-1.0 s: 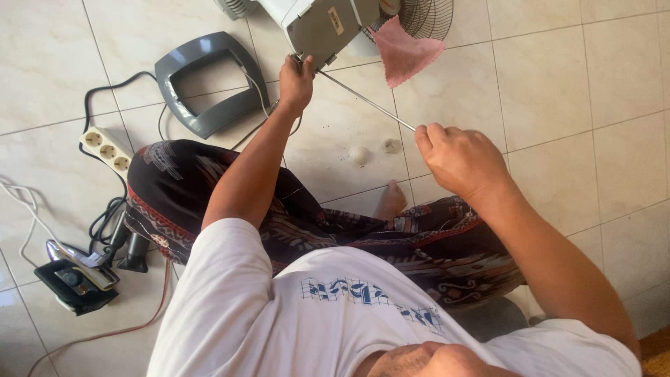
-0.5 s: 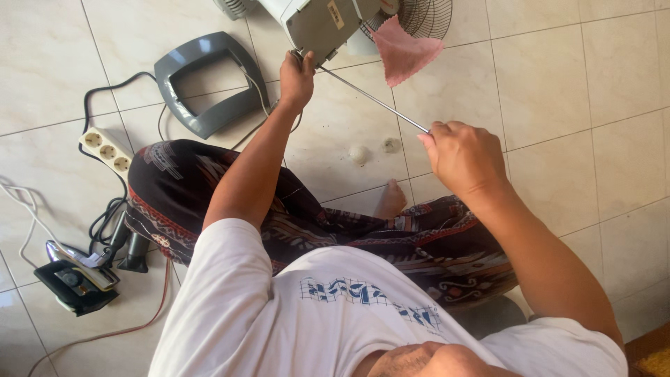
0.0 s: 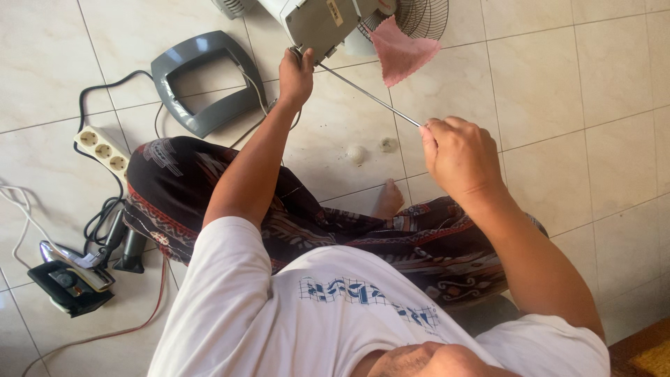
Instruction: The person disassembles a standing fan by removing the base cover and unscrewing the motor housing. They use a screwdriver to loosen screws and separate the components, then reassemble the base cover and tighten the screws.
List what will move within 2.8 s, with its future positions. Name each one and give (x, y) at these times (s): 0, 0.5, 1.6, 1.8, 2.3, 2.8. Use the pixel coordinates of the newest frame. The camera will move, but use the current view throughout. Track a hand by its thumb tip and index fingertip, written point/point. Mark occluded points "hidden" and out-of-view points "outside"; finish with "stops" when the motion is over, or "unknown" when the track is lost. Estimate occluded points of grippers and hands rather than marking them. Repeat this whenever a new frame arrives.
long screwdriver with orange handle: (387, 106) (385, 104) (378, 96) (386, 103) (376, 98) (390, 101)
right hand: (422, 129)/(431, 131) (416, 126)/(429, 130) (422, 127)/(416, 109) (420, 126)/(418, 116) (419, 130)/(416, 121) (424, 126)/(428, 118)

